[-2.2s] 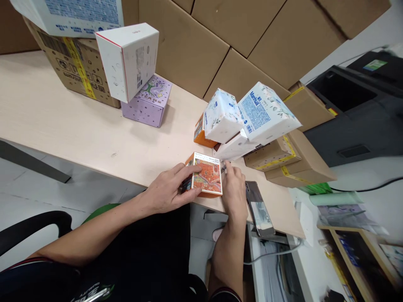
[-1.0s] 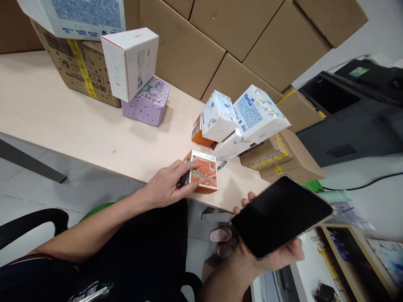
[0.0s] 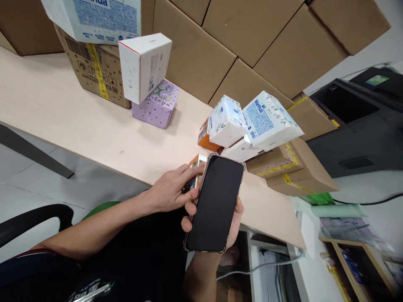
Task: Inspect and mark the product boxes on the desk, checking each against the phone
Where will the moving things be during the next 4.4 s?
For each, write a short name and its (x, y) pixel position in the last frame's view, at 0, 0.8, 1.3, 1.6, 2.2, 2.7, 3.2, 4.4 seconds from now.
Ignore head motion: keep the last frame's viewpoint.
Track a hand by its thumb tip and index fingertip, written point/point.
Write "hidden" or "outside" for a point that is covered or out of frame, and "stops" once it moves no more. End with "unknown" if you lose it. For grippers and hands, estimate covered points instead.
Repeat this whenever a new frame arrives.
small orange box: (198, 168) (198, 167) (198, 167) (200, 167) (208, 174) (207, 176) (208, 176) (191, 134)
smartphone in clear case: (215, 203) (215, 203) (214, 202) (215, 203) (235, 210) (271, 203) (256, 201) (259, 211)
left hand: (198, 189)/(193, 185) (198, 189)/(199, 180) (197, 187)/(201, 177) (199, 188)/(197, 183) (201, 188)/(204, 171) (202, 188)/(205, 170) (202, 191)/(205, 170) (183, 149)/(199, 137)
right hand: (235, 192)/(199, 185) (235, 194)/(203, 185) (235, 194)/(201, 185) (236, 193)/(201, 182) (255, 201)/(227, 186) (267, 209)/(271, 203) (250, 203)/(259, 198) (230, 197)/(233, 188)

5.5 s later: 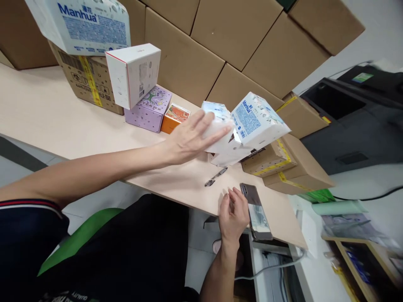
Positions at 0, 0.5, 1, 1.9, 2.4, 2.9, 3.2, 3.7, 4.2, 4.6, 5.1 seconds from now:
small white and blue tissue pack: (216, 124) (186, 158) (189, 160) (191, 164) (194, 160) (191, 162) (191, 160) (195, 164) (199, 166) (196, 165) (194, 165)
black pen: (216, 177) (216, 177) (216, 177) (216, 177) (216, 177) (216, 177) (216, 177) (215, 183) (220, 163) (193, 145) (191, 144)
left hand: (209, 142)/(225, 129) (165, 148)/(166, 147) (169, 144)/(170, 152) (167, 151)/(172, 151) (169, 164)/(171, 148) (175, 170)/(186, 155) (178, 169)/(183, 155) (178, 173)/(183, 159) (182, 179)/(194, 169) (183, 179)/(191, 167) (183, 179)/(190, 167)
right hand: (228, 196)/(228, 190) (190, 190)/(206, 172) (191, 186)/(205, 171) (207, 189)/(214, 174) (206, 192)/(216, 174) (202, 189)/(211, 175) (225, 179)/(222, 168) (224, 184)/(221, 182) (244, 167)/(240, 162) (223, 156)/(217, 162) (215, 156)/(210, 163)

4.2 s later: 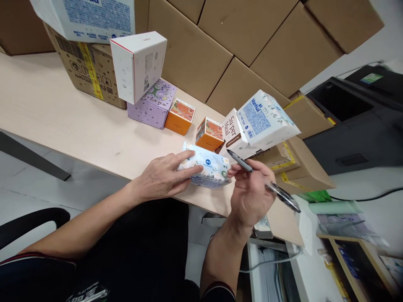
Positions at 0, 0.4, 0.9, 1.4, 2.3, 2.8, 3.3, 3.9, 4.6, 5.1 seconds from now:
small white and blue tissue pack: (205, 166) (202, 165) (200, 165) (200, 165) (206, 166) (205, 165) (206, 166) (206, 166) (200, 156) (198, 156)
smartphone in clear case: (263, 226) (263, 226) (263, 226) (263, 226) (263, 226) (254, 201) (250, 206) (233, 228) (205, 211) (204, 207)
black pen: (263, 180) (243, 166) (238, 164) (237, 165) (221, 188) hidden hidden hidden hidden hidden
right hand: (254, 169)/(249, 163) (232, 157)/(224, 163) (223, 156)/(217, 163) (222, 157)/(217, 164) (226, 182)/(222, 170) (245, 201)/(268, 198) (243, 207)/(261, 200) (247, 216)/(210, 196) (226, 199)/(191, 194) (227, 197)/(195, 190)

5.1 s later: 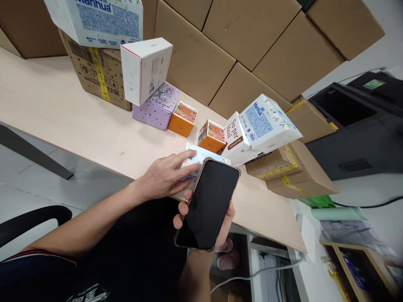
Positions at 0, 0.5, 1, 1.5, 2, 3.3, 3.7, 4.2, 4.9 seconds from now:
small orange box: (212, 136) (212, 136) (212, 136) (212, 136) (212, 136) (212, 136) (212, 136) (219, 142) (201, 169)
small white and blue tissue pack: (201, 157) (199, 156) (197, 156) (199, 157) (208, 167) (198, 109) (201, 93) (196, 100) (196, 100)
smartphone in clear case: (208, 204) (208, 202) (206, 200) (211, 201) (265, 220) (258, 209) stops
left hand: (192, 177)/(198, 166) (191, 177)/(198, 166) (189, 177)/(199, 166) (190, 177)/(199, 166) (189, 176)/(199, 167) (195, 129)/(183, 103) (200, 118)/(197, 94) (217, 150)/(225, 132) (191, 188)/(201, 146)
right hand: (229, 198)/(197, 190) (228, 197)/(200, 186) (227, 195)/(196, 185) (234, 197)/(199, 188) (272, 226)/(268, 204) (242, 203)/(242, 198) (237, 201)/(237, 197) (238, 201)/(236, 196) (226, 195)/(226, 187)

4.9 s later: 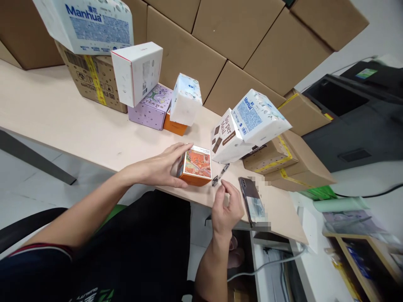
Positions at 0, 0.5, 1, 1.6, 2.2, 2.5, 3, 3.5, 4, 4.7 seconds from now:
small orange box: (196, 165) (196, 165) (196, 166) (195, 163) (207, 168) (201, 162) (201, 161) (202, 160) (199, 160) (197, 164)
black pen: (220, 174) (220, 174) (220, 174) (220, 174) (220, 174) (220, 174) (220, 174) (220, 174) (220, 174) (244, 178)
left hand: (186, 184)/(194, 143) (190, 183)/(189, 138) (194, 183)/(189, 141) (191, 183)/(185, 136) (194, 187)/(195, 144) (188, 171)/(186, 138) (194, 183)/(189, 138) (191, 170)/(191, 142) (193, 170)/(191, 147) (193, 169)/(195, 153)
right hand: (221, 188)/(221, 181) (188, 189)/(218, 171) (198, 183)/(220, 167) (203, 186)/(221, 166) (222, 182)/(217, 166) (200, 183)/(209, 166) (206, 178)/(206, 170) (206, 181)/(217, 167) (216, 180)/(218, 169) (237, 174)/(239, 176)

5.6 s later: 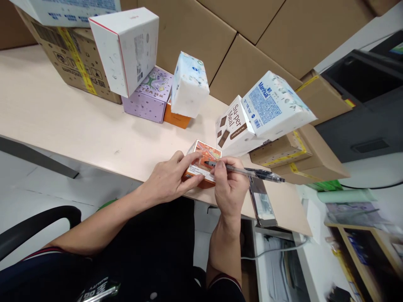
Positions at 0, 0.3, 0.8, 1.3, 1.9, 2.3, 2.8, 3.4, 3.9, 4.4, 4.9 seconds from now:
small orange box: (202, 164) (202, 163) (203, 163) (203, 162) (204, 162) (203, 162) (197, 157) (195, 154) (195, 154) (203, 162) (203, 162)
smartphone in clear case: (263, 203) (263, 203) (263, 203) (263, 203) (259, 196) (279, 211) (216, 219) (209, 212) (211, 211) (250, 198) (259, 196)
black pen: (247, 172) (245, 172) (272, 182) (221, 178) (222, 184) stops
left hand: (200, 175)/(200, 155) (200, 175)/(201, 155) (200, 174)/(199, 153) (200, 173)/(199, 152) (201, 173)/(200, 151) (201, 173)/(198, 152) (195, 171)/(199, 151) (189, 172)/(198, 152) (192, 172)/(198, 152) (201, 172)/(199, 153) (201, 174)/(200, 153)
right hand: (218, 161)/(214, 165) (217, 162)/(213, 165) (253, 170)/(244, 174) (217, 175)/(220, 176) (250, 196)/(266, 192) (279, 217)/(270, 195) (236, 188)/(202, 181) (232, 184)/(199, 176) (233, 183)/(201, 171) unknown

